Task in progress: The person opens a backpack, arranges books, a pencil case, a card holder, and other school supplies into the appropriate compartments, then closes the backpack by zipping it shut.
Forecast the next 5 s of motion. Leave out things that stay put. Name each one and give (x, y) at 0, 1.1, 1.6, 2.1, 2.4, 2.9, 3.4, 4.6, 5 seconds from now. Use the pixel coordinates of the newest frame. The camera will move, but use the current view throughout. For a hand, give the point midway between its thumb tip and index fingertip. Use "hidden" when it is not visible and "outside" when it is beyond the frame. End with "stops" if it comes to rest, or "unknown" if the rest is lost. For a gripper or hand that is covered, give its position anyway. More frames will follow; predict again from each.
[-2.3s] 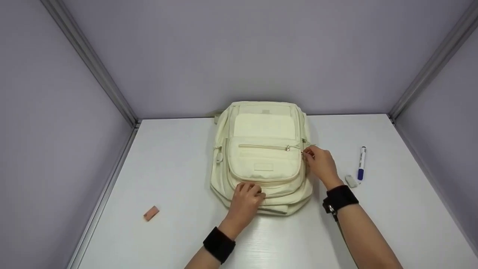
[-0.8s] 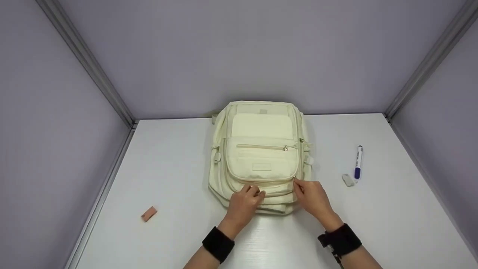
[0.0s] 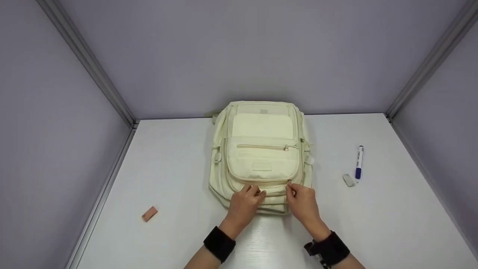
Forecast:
left hand: (264, 191) (278, 183) (274, 184) (266, 185) (252, 183) (237, 180) (228, 175) (229, 170) (225, 160)
right hand: (285, 184) (271, 195) (281, 178) (280, 180) (282, 178) (282, 177) (285, 178) (267, 176) (268, 177)

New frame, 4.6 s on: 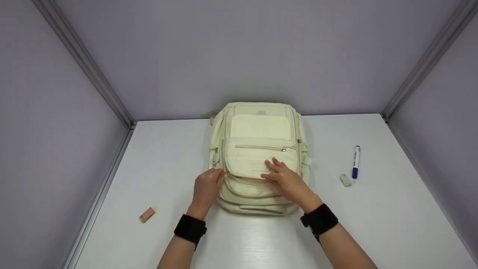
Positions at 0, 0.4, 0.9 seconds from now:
left hand: (227, 171) (223, 161) (223, 152)

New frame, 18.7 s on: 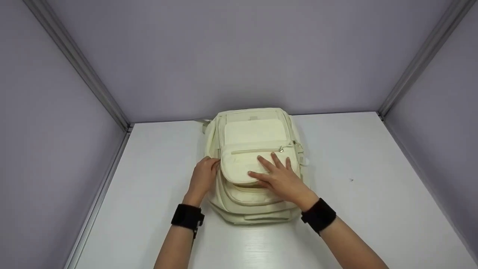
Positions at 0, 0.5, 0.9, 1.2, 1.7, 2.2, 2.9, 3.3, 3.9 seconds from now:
left hand: (222, 161) (224, 174) (227, 182) (231, 187) (241, 191) (239, 191) (231, 178) stops
right hand: (254, 177) (254, 177) (254, 177) (254, 177) (254, 178) (240, 192) (239, 198) (244, 190) (268, 191)

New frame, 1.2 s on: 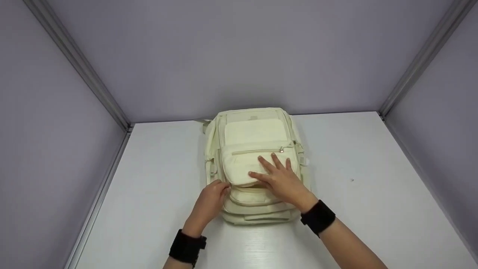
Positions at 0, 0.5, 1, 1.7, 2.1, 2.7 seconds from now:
left hand: (232, 187) (241, 191) (239, 191) (231, 178) stops
right hand: (255, 177) (254, 178) (240, 192) (239, 198) (245, 190) (268, 191)

